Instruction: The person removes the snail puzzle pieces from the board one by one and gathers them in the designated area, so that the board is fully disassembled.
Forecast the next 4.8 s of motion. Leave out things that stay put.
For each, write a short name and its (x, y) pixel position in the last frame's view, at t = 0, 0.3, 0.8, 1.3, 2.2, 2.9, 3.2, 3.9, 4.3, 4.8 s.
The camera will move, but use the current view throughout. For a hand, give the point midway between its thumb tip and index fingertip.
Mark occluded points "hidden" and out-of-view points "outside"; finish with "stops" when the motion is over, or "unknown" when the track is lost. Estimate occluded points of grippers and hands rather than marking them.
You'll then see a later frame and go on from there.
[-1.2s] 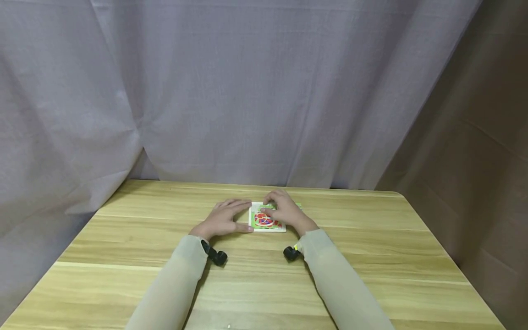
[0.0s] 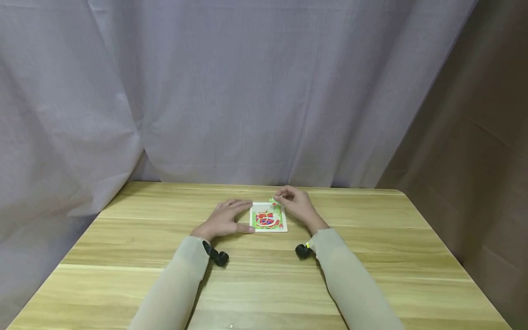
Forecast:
green edge puzzle piece with red tab: (274, 202) (291, 201) (309, 205) stops
right hand: (284, 196) (302, 196) (319, 201) (318, 202) (317, 203) (317, 203) (319, 198) (319, 193) (283, 203) (279, 206)

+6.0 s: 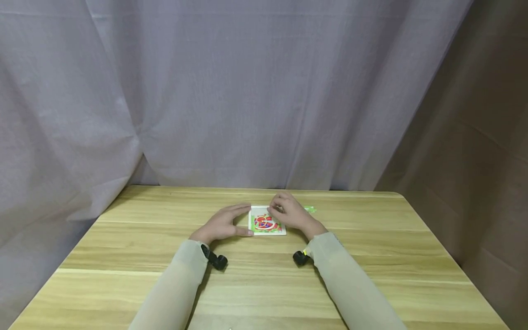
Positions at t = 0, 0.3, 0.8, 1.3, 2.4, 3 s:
green and white corner puzzle piece: (276, 209) (276, 209) (276, 208) (274, 207) (278, 199) (300, 199)
right hand: (279, 210) (278, 210) (279, 210) (278, 210) (287, 198) (307, 197)

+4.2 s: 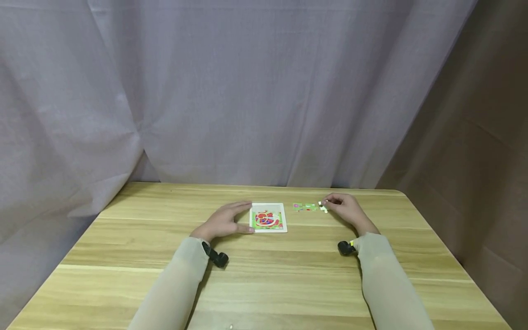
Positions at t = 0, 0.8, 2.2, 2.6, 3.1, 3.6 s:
right hand: (330, 201) (330, 202) (330, 200) (309, 197) (262, 211) (266, 211)

